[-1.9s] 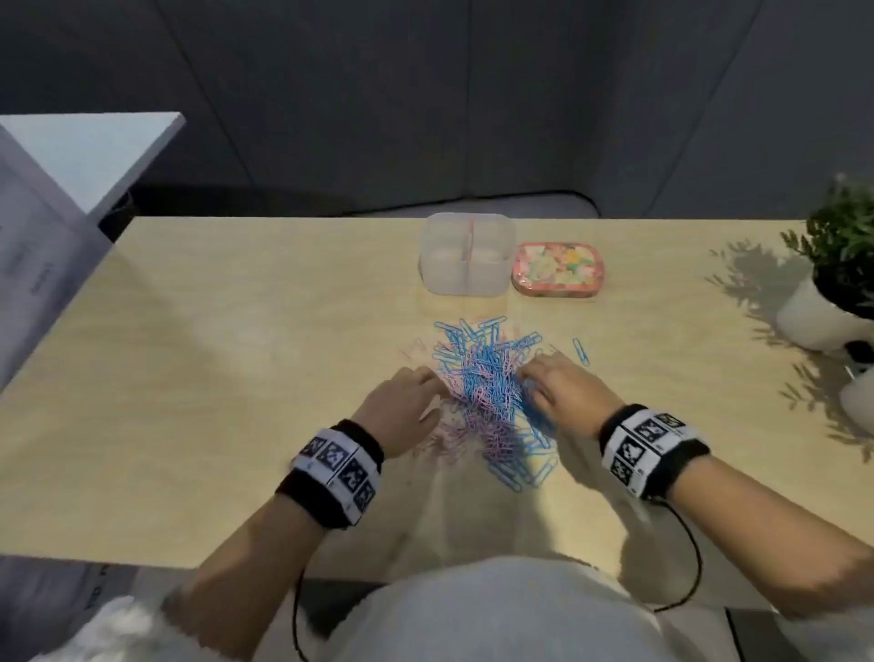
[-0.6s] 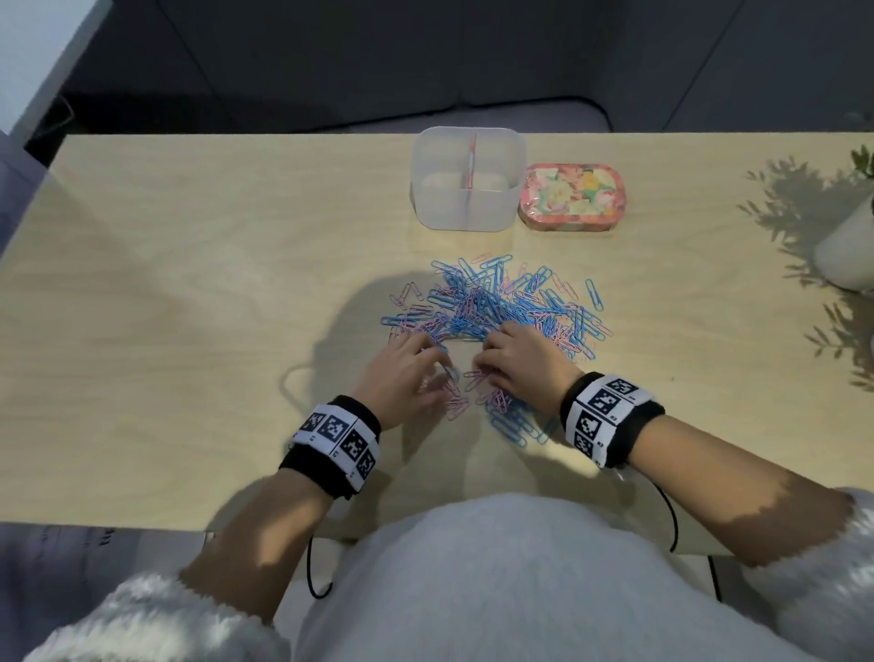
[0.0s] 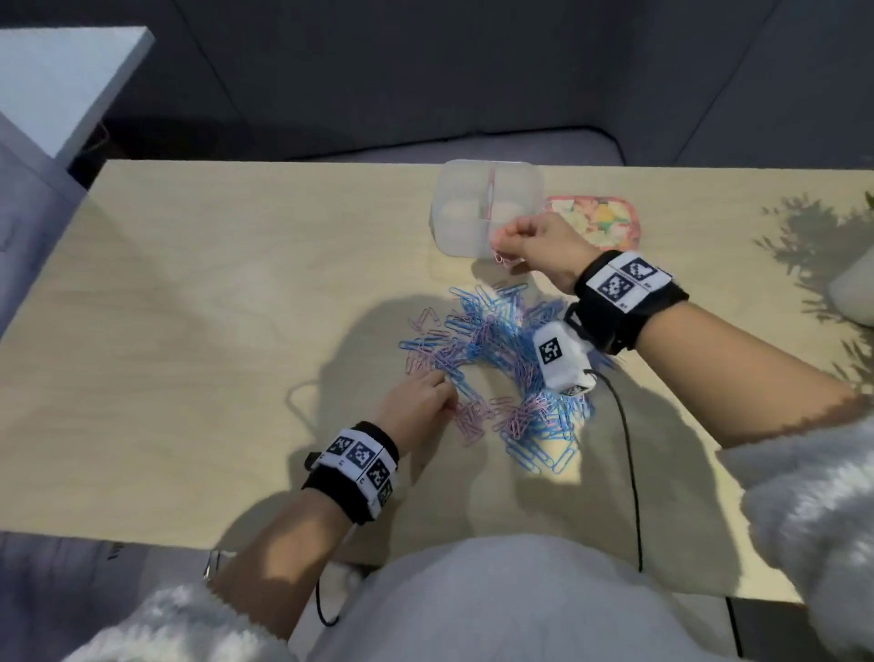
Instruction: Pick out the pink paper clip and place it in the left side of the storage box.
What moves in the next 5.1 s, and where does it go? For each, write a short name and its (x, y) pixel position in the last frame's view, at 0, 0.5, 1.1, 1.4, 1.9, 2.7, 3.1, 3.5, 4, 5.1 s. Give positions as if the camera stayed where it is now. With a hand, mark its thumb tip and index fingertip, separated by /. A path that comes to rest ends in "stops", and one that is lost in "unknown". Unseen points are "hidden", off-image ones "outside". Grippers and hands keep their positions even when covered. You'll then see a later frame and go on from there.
pile of blue and pink paper clips: (508, 362) (508, 362) (508, 362) (508, 362) (523, 323) (503, 341) stops
few pink paper clips: (503, 258) (485, 206) (466, 219) (456, 226) (456, 226) (456, 226) (456, 226) (456, 226) (456, 226) hidden
bunch of pink paper clips: hidden (463, 420) (463, 420) (463, 420) (463, 420) (433, 402) (432, 411) (435, 407) (433, 393) (461, 214)
blue paper clip: hidden hidden hidden hidden (414, 353) (389, 346) stops
left hand: (454, 405)/(446, 410) (452, 287)/(454, 290) (452, 208)/(453, 219) (424, 261)/(429, 249) (406, 353)/(406, 350) (370, 339)/(375, 340) (393, 391)/(383, 358) (445, 455)/(418, 375) (427, 404)/(425, 390) (446, 199)/(451, 200)
right hand: (492, 243)/(497, 246) (494, 197)/(473, 190) (544, 230)/(519, 219) (512, 258)/(494, 254) (475, 357)/(471, 355) (442, 367)/(420, 363) (451, 400)/(436, 390) (456, 434)/(440, 381) (440, 397)/(439, 386) (493, 195)/(481, 202)

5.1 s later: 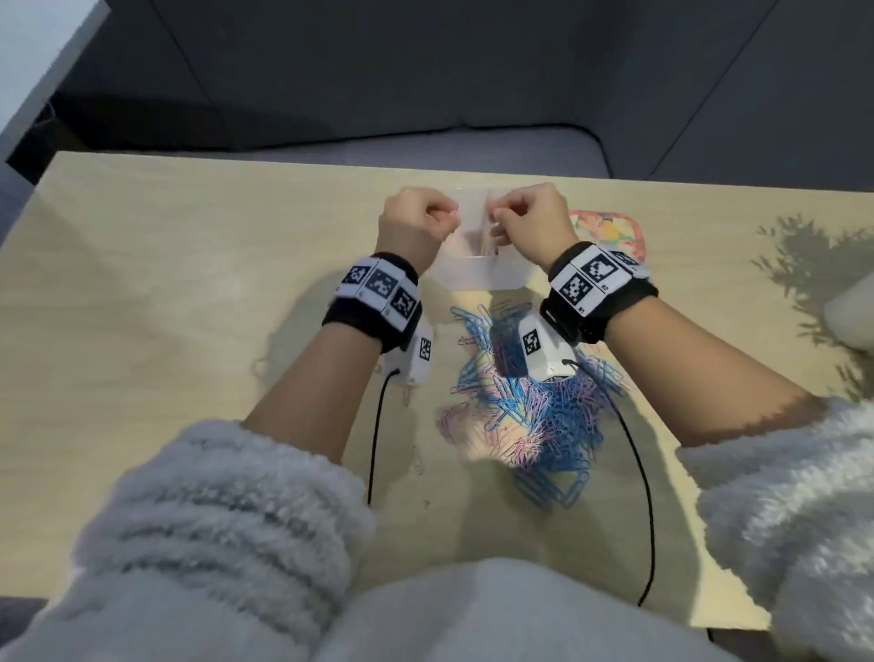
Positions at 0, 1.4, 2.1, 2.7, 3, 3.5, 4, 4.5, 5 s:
blue paper clip: hidden hidden (459, 317) (436, 312) (425, 310) stops
pink paper clip: hidden hidden hidden hidden hidden (488, 349) (498, 280) (467, 221) hidden
left hand: (456, 220)/(460, 220) (459, 316)/(457, 310) (438, 320)/(435, 314) (441, 308)/(430, 308) (445, 328)/(439, 326) (451, 374)/(450, 359) (445, 363)/(445, 364) (443, 221)/(453, 219) (469, 314)/(471, 314)
right hand: (502, 213)/(489, 220) (505, 308)/(501, 306) (510, 299)/(501, 307) (494, 313)/(489, 311) (490, 323)/(495, 323) (482, 349)/(497, 347) (490, 263)/(501, 278) (468, 212)/(461, 235) (511, 356)/(494, 354)

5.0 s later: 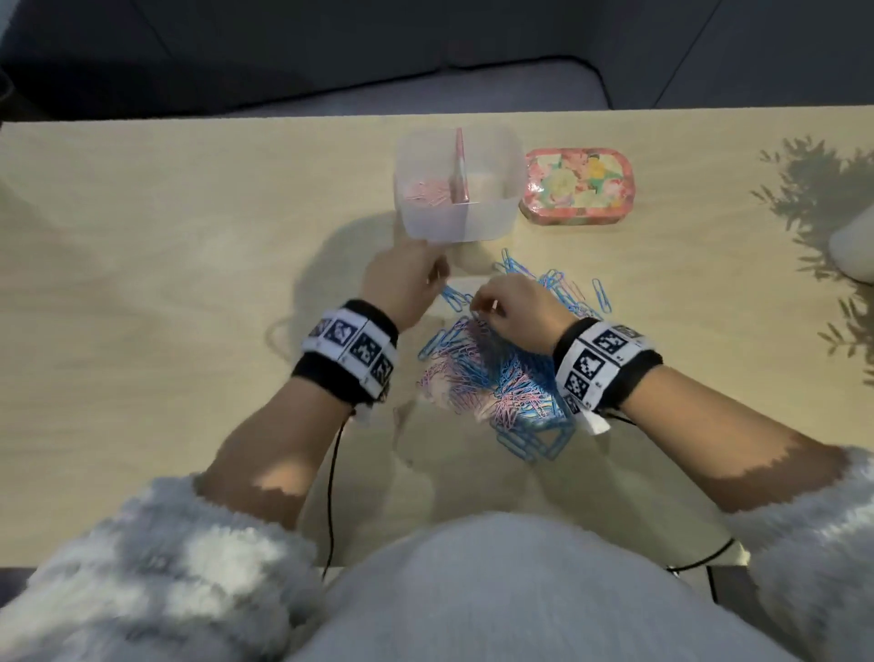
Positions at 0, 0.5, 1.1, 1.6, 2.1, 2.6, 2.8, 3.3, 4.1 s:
blue paper clip: (432, 344) (427, 335) (423, 332) (365, 338) stops
few pink paper clips: hidden hidden hidden (446, 361) (441, 365) (438, 359) (425, 347) (369, 356) (397, 356)
left hand: (441, 269)/(444, 269) (409, 328)/(411, 326) (417, 331)/(415, 327) (443, 372)/(432, 350) (438, 382)/(432, 353) (433, 361)/(424, 356) (415, 351)/(414, 351) (369, 336)/(382, 345) (388, 354)/(380, 361)
right hand: (489, 311)/(473, 310) (492, 328)/(488, 331) (624, 270)/(647, 285) (475, 347)/(489, 338) (487, 333)/(486, 334) (485, 323)/(483, 324) (460, 331)/(453, 338) (437, 333)/(438, 322) (439, 341)/(445, 338)

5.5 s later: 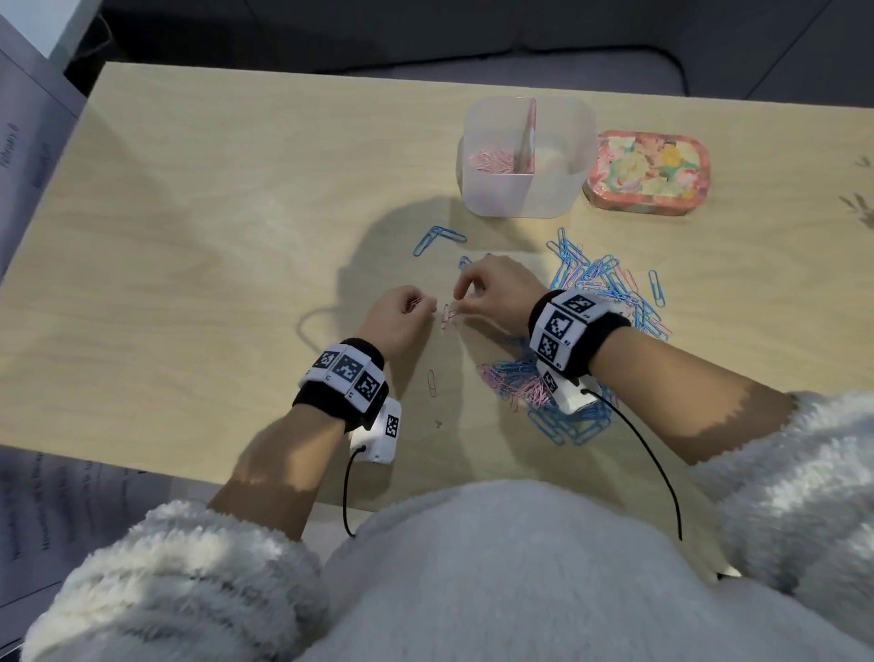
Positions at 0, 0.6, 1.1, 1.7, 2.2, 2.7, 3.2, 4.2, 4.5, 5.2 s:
few pink paper clips: (440, 313) (459, 292) (478, 161) hidden hidden hidden hidden hidden hidden hidden
pink paper clip: hidden hidden hidden hidden hidden (495, 383) (486, 380) (453, 368) stops
few pink paper clips: hidden hidden hidden hidden hidden (520, 378) (557, 325) (491, 364) (502, 362) (495, 156)
left hand: (435, 299)/(436, 312) (458, 293)/(451, 295) (472, 160)/(460, 161) (513, 142)/(510, 134) (494, 378)/(491, 361) (482, 372)/(480, 368) (470, 360)/(466, 359) (441, 395)/(438, 380) (452, 367)/(444, 369) (453, 365)/(450, 363)
right hand: (458, 304)/(459, 300) (506, 293)/(519, 297) (509, 124)/(498, 106) (546, 256)/(527, 254) (543, 366)/(532, 350) (515, 380)/(516, 373) (558, 329)/(543, 336) (481, 384)/(483, 376) (493, 373)/(499, 375) (502, 120)/(495, 129)

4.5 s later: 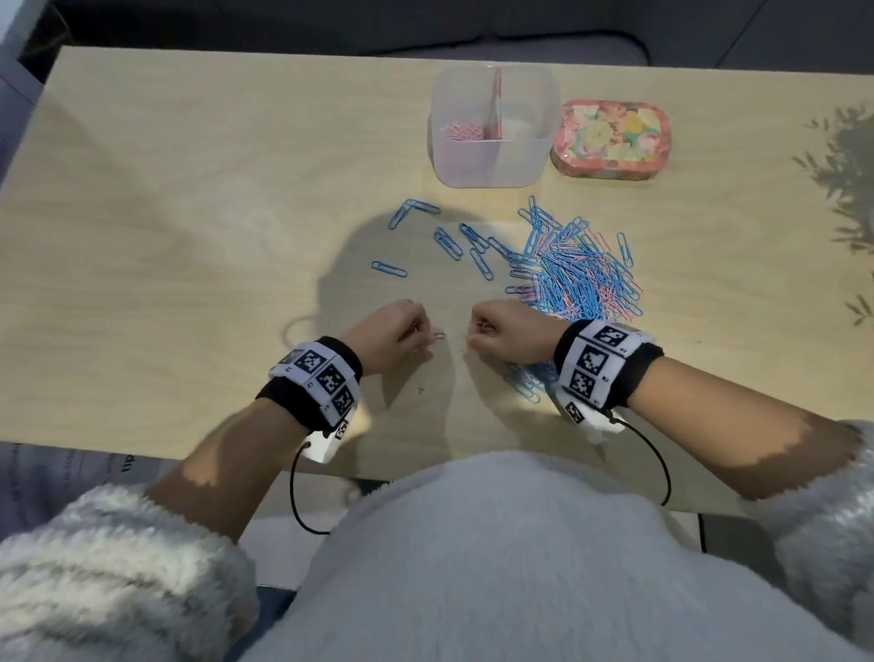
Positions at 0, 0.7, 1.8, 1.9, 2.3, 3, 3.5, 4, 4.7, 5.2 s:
pile of blue and pink paper clips: (571, 283) (571, 283) (559, 305) (550, 304) (550, 328) stops
few pink paper clips: (479, 326) (462, 123) hidden hidden hidden hidden hidden hidden hidden hidden
few pink paper clips: hidden hidden hidden hidden (535, 242) (529, 239) (529, 242) (532, 232) (542, 218) (548, 214)
blue paper clip: hidden hidden hidden hidden hidden hidden hidden (588, 214) (623, 204) (623, 204)
left hand: (431, 334)/(423, 337) (432, 333)/(429, 331) (463, 210)/(471, 195) (457, 222)/(466, 199) (461, 213)/(461, 213) (523, 228)/(513, 232) (515, 221)/(518, 219) (529, 225)/(525, 222) (537, 215)/(533, 207) (553, 219)/(557, 198)
right hand: (471, 338)/(477, 340) (467, 86)/(460, 94) (590, 265)/(571, 255) (568, 282)/(549, 266) (591, 222)/(573, 221) (575, 229)/(564, 234) (565, 229)/(566, 229) (596, 212)/(586, 212) (573, 241)/(567, 247) (621, 220)/(616, 236)

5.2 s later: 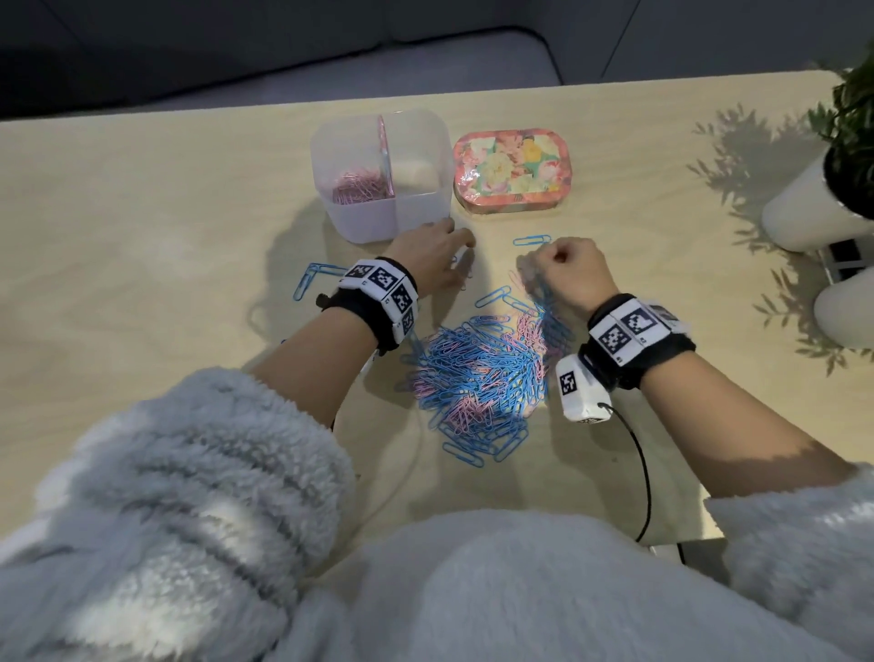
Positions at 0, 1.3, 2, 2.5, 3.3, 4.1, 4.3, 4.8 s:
few pink paper clips: (462, 259) (367, 189) hidden hidden hidden hidden hidden hidden
left hand: (467, 265)/(468, 240) (359, 197)/(351, 195) (472, 305)/(483, 296) (486, 333)/(490, 331) (473, 292)/(480, 293) (516, 295)/(518, 306) (504, 283)/(500, 287) (529, 306)/(519, 304)
right hand: (534, 256)/(533, 272) (402, 132)/(377, 146) (540, 322)/(541, 306) (547, 339)/(510, 318) (606, 294)/(605, 306) (588, 311)/(595, 315) (589, 303)/(602, 319) (627, 315)/(629, 311)

